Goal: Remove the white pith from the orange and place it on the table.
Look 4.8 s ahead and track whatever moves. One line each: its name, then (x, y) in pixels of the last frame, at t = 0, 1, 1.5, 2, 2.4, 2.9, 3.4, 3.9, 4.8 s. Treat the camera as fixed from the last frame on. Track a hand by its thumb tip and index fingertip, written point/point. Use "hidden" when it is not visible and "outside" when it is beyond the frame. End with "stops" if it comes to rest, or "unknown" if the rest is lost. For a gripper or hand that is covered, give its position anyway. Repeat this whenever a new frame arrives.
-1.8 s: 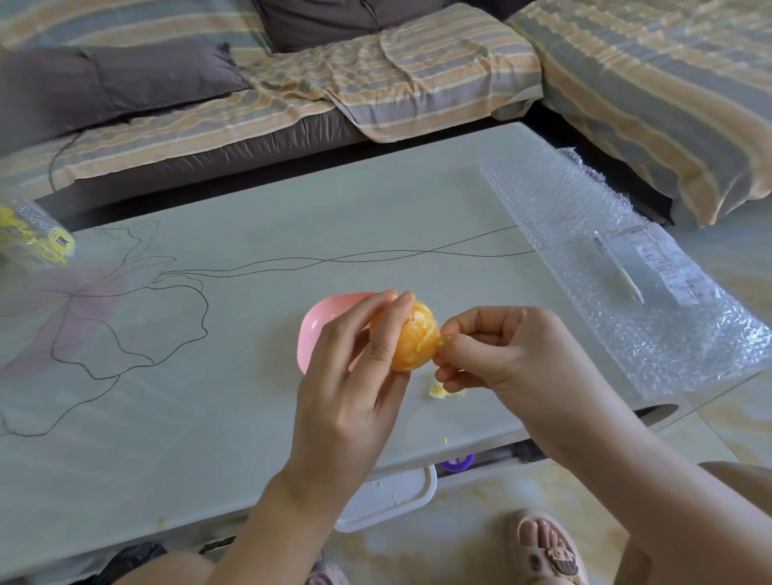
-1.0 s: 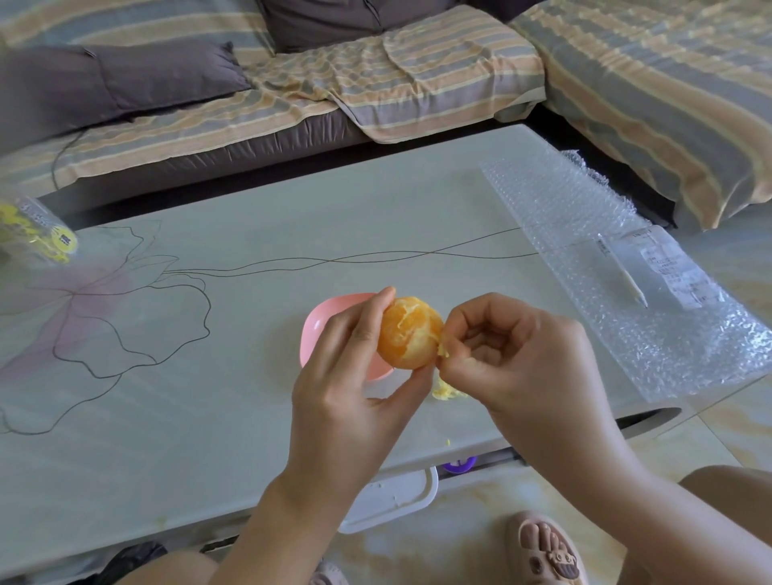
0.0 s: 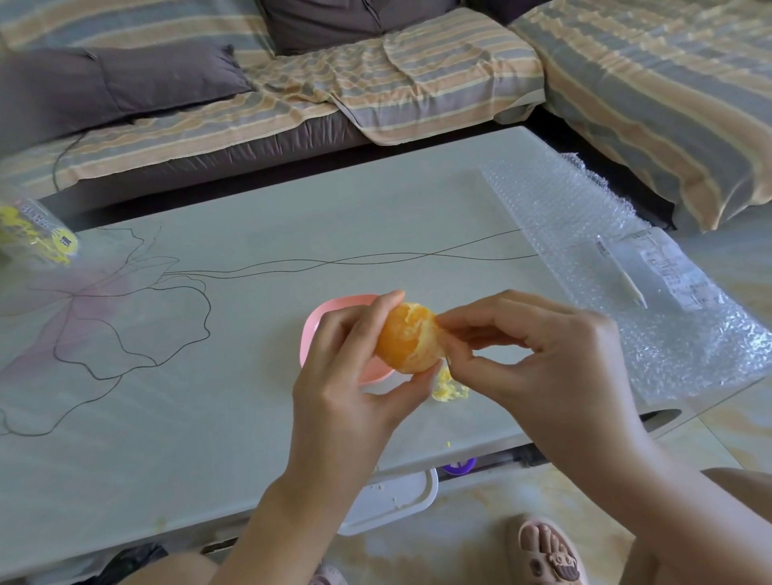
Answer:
peeled orange: (409, 338) (407, 335) (418, 342) (409, 341) (401, 336) (381, 330) (369, 344) (374, 345) (390, 350)
left hand: (437, 354)/(402, 292) (434, 352)/(392, 290) (441, 359)/(406, 300) (434, 357)/(401, 306) (431, 360)/(398, 303) (415, 347)/(395, 308) (388, 368)/(371, 328) (389, 365)/(375, 330) (376, 352)/(397, 339)
right hand: (445, 344)/(436, 330) (427, 355)/(437, 330) (454, 351)/(452, 347) (447, 364)/(444, 363) (438, 377)/(433, 376) (451, 337)/(452, 339) (457, 364)/(465, 357) (470, 342)/(443, 348) (450, 324)/(435, 323)

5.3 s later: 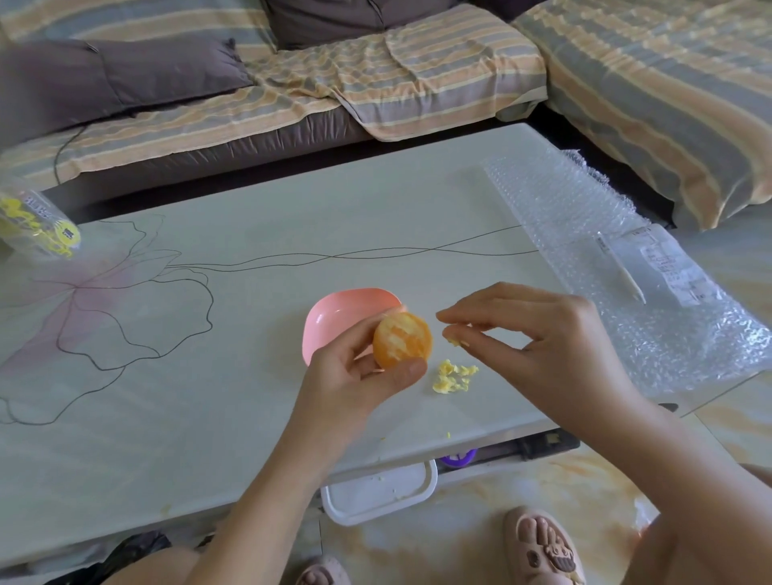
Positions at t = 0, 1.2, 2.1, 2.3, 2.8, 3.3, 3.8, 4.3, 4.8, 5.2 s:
peeled orange: (402, 341) (405, 339) (411, 340) (413, 341) (404, 335) (411, 345) (415, 352) (409, 352) stops
left hand: (425, 365)/(414, 313) (440, 364)/(413, 299) (436, 369)/(416, 305) (434, 370)/(420, 304) (435, 371)/(415, 299) (433, 373)/(426, 303) (443, 386)/(434, 313) (428, 377)/(422, 318) (415, 368)/(410, 318) (421, 376)/(417, 319)
right hand: (450, 330)/(438, 321) (444, 342)/(429, 333) (451, 344)/(445, 344) (456, 344)/(448, 346) (436, 336)/(434, 338) (448, 359)/(448, 355) (451, 351)/(456, 346) (432, 343)/(423, 340) (443, 340)/(449, 361) (437, 344)/(430, 346)

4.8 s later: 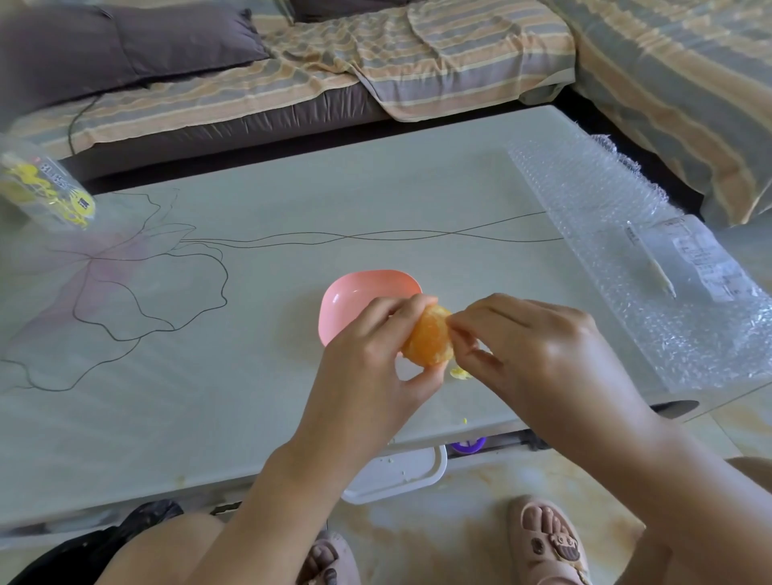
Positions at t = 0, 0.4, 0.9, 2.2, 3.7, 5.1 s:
peeled orange: (428, 335) (432, 336) (417, 333) (403, 330) (420, 324) (426, 315)
left hand: (440, 351)/(437, 300) (445, 359)/(444, 301) (434, 365)/(419, 305) (428, 350)/(410, 314) (448, 347)/(441, 303) (454, 343)/(434, 285)
right hand: (471, 324)/(476, 346) (466, 327)/(459, 329) (484, 342)/(471, 343) (461, 318)/(457, 334) (459, 325)/(454, 328) (467, 308)/(459, 308)

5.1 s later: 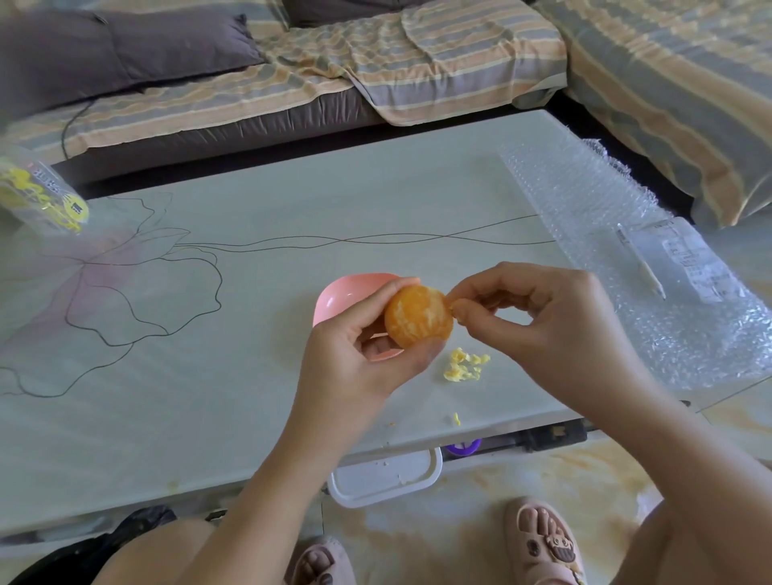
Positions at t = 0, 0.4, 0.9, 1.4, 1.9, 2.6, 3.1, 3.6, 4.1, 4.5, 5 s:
peeled orange: (417, 317) (421, 336) (433, 367) (430, 369) (436, 383) (423, 356) (418, 331) (435, 329) (443, 339) (427, 316) (424, 318)
left hand: (445, 345)/(425, 288) (428, 356)/(430, 320) (441, 359)/(461, 347) (437, 361)/(457, 344) (446, 367)/(466, 361) (414, 351)/(449, 325) (410, 338)/(438, 317) (430, 327)/(452, 322) (443, 333)/(457, 333) (428, 316)/(446, 309) (431, 316)/(443, 306)
right hand: (457, 311)/(450, 311) (450, 343)/(442, 330) (462, 378)/(465, 371) (459, 367)/(452, 362) (463, 395)/(462, 383) (458, 402)/(464, 397) (516, 291)/(498, 301) (460, 320)/(450, 309) (464, 336)/(467, 332) (452, 324)/(443, 327) (462, 315)/(468, 334)

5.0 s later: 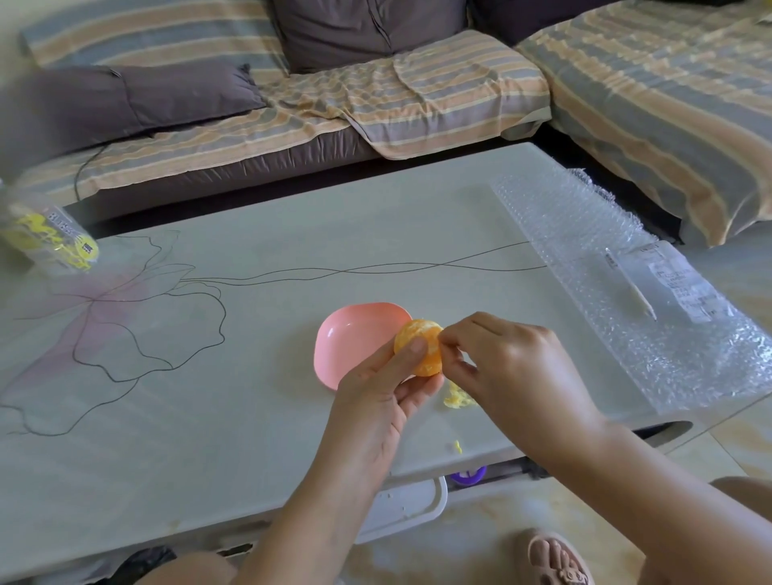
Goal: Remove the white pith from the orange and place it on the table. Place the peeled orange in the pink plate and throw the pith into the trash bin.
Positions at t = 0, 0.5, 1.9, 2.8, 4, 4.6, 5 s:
peeled orange: (420, 347) (429, 337) (364, 336) (350, 342) (354, 353) stops
pile of pale yellow pith scraps: (458, 396) (458, 396) (458, 396) (458, 396) (460, 455) (450, 512) (446, 508)
left hand: (426, 345)/(436, 335) (430, 341)/(445, 327) (385, 354)/(360, 322) (369, 337)/(367, 324) (451, 475)/(490, 475) (448, 484)/(469, 492) (442, 482)/(475, 498)
right hand: (456, 343)/(463, 361) (457, 345)/(458, 348) (475, 354)/(449, 357) (472, 362)/(454, 353) (495, 439)/(438, 424) (492, 499)/(438, 501) (491, 482)/(436, 482)

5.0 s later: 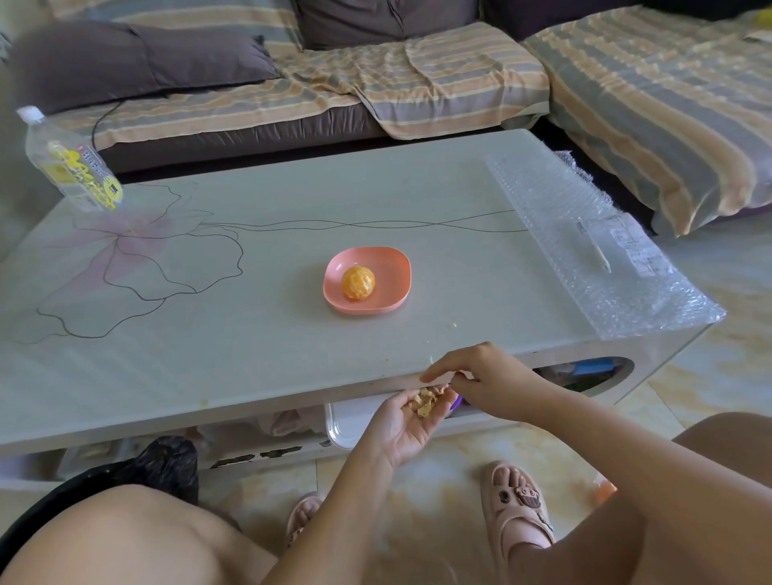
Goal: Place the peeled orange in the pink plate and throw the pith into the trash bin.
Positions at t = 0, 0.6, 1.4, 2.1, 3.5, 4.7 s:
pile of pale yellow pith scraps: (426, 402) (425, 408) (426, 389) (412, 393) outside hidden
left hand: (424, 391)/(450, 396) (432, 392)/(451, 397) (430, 379)/(441, 380) (415, 380)/(433, 377) outside/(20, 439) outside
right hand: (463, 376)/(420, 376) (470, 344)/(438, 314) (455, 374)/(418, 358) (474, 364)/(422, 344) (72, 361)/(30, 364) (60, 534)/(85, 528)

